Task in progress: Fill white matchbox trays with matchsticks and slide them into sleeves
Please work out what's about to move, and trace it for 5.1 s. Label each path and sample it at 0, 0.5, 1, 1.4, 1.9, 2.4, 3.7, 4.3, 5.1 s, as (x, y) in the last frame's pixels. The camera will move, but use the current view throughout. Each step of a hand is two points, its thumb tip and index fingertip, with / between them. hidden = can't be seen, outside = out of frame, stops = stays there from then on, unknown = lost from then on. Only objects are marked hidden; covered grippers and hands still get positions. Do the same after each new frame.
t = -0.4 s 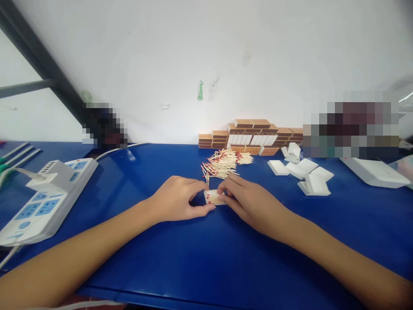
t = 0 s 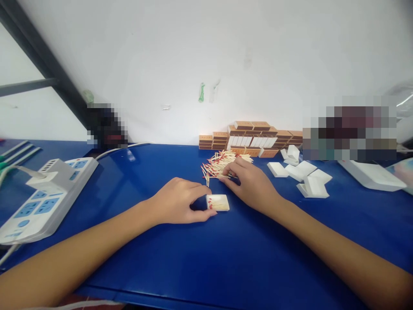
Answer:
small bunch of matchsticks: hidden hidden hidden (225, 179) (227, 182) (229, 182) (216, 201) (218, 202) (215, 207)
left hand: (214, 213)/(211, 200) (213, 212)/(210, 199) (213, 211)/(209, 199) (213, 210)/(210, 197) (212, 209)/(209, 197) (212, 209)/(210, 196) (214, 208)/(211, 196) (214, 209)/(210, 196) (221, 222)/(209, 204)
right hand: (223, 177)/(227, 178) (222, 177)/(224, 176) (225, 178)/(229, 179) (225, 179)/(230, 178) (235, 184)/(239, 184) (235, 183)/(240, 185) (225, 198)/(225, 196) (227, 198)/(228, 201) (220, 210)/(222, 217)

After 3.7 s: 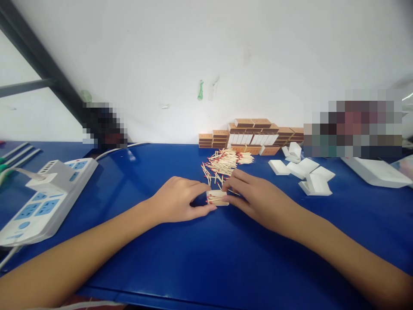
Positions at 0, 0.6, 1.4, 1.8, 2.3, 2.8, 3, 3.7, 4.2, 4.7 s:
white matchbox tray: (217, 198) (219, 198) (217, 205) (222, 207) (223, 205) (221, 203) (218, 199) (220, 203) (220, 203) (224, 200)
small bunch of matchsticks: (217, 200) (219, 200) (216, 206) (221, 208) hidden hidden hidden hidden hidden hidden
small bunch of matchsticks: hidden hidden (238, 183) (235, 185) (232, 187) (234, 185) (236, 183) (223, 202) (220, 203) hidden
left hand: (215, 207)/(212, 194) (215, 208)/(211, 195) (222, 220)/(210, 203) (221, 220)/(212, 201) (220, 217)/(214, 201) (218, 215)/(212, 200) (216, 209)/(209, 197) (219, 214)/(210, 201) (219, 215)/(210, 202) (221, 212)/(215, 195)
right hand: (226, 196)/(227, 194) (228, 196)/(229, 199) (221, 208)/(223, 215) (224, 202)/(225, 205) (235, 191)/(244, 191) (243, 183)/(248, 188) (245, 182)/(249, 186) (235, 194)/(237, 196) (230, 199)/(231, 203) (234, 180)/(237, 185)

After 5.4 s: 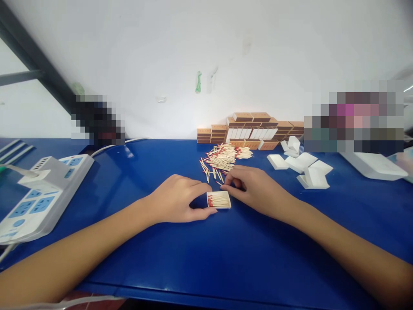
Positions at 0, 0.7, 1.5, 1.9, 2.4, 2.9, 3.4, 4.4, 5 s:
small bunch of matchsticks: (220, 183) (216, 174) (227, 177) (228, 176) (229, 177) (226, 179) (214, 196) hidden hidden
right hand: (225, 186)/(231, 190) (222, 176)/(226, 179) (233, 179)/(237, 184) (237, 173)/(240, 177) (237, 178)/(241, 182) (233, 177)/(235, 181) (222, 193)/(223, 197) (226, 193)/(233, 199) (236, 176)/(241, 176)

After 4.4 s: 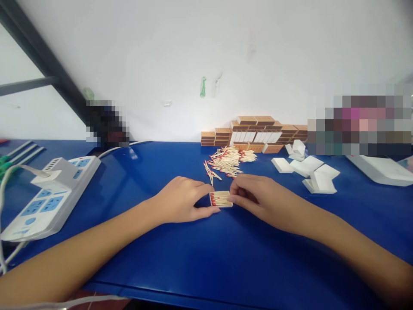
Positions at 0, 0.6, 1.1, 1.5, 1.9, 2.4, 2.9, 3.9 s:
small bunch of matchsticks: hidden (236, 178) (237, 179) (234, 179) (221, 198) (221, 203) hidden hidden
right hand: (230, 197)/(237, 203) (240, 179)/(245, 179) (242, 178)/(246, 183) (241, 179)/(246, 184) (227, 197)/(228, 200) (223, 202)/(224, 205) (241, 182)/(245, 181) (233, 185)/(233, 184)

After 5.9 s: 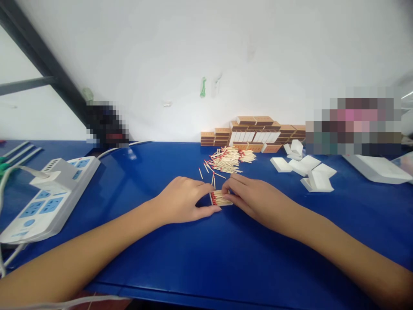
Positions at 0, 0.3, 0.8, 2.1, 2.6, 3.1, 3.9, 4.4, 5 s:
white matchbox tray: (221, 198) (221, 200) (226, 213) (222, 202) (224, 205) (221, 198) (223, 200) (222, 197) (215, 176)
brown matchbox sleeve: hidden hidden hidden hidden hidden hidden hidden (305, 127) (287, 124)
small bunch of matchsticks: (214, 180) (214, 180) (214, 179) (221, 199) hidden hidden hidden hidden hidden
red-tipped matchstick: hidden hidden hidden (219, 174) (218, 174) (222, 195) hidden hidden hidden
left hand: (219, 208)/(211, 197) (219, 209)/(210, 198) (225, 227)/(216, 210) (220, 212)/(210, 201) (221, 216)/(214, 203) (218, 209)/(212, 197) (220, 210)/(217, 196) (220, 209)/(216, 196) (215, 186)/(207, 174)
right hand: (226, 194)/(226, 197) (225, 195)/(223, 198) (212, 181)/(221, 184) (227, 193)/(227, 198) (223, 176)/(228, 176) (229, 192)/(236, 199) (258, 155)/(266, 161) (309, 128)/(309, 134) (297, 121)/(295, 136)

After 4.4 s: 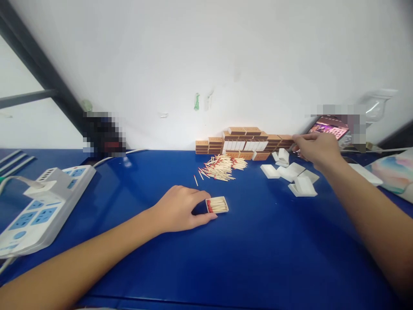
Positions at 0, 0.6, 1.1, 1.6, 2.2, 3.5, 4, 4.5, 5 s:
white matchbox tray: (217, 205) (210, 184) (210, 179) (211, 182) (214, 186) hidden hidden hidden hidden
brown matchbox sleeve: (290, 138) (272, 137) (227, 172) (226, 176) (218, 185) (203, 138) stops
white matchbox tray: (270, 171) (270, 171) (270, 171) (270, 171) (270, 171) hidden (271, 171) (236, 190) (216, 209)
left hand: (215, 217)/(211, 204) (210, 194)/(203, 183) (209, 190)/(204, 176) (212, 193)/(207, 179) (215, 198)/(212, 181) (203, 145)/(210, 135) (200, 150)/(201, 136) (211, 205)/(207, 187) (214, 221)/(207, 208)
right hand: (294, 139)/(294, 144) (281, 134)/(281, 147) (231, 167)/(243, 181) (230, 172)/(235, 177) (221, 191)/(218, 167) (237, 166)/(249, 181) (271, 158)/(277, 163) (239, 194)/(245, 199) (206, 178)/(213, 182)

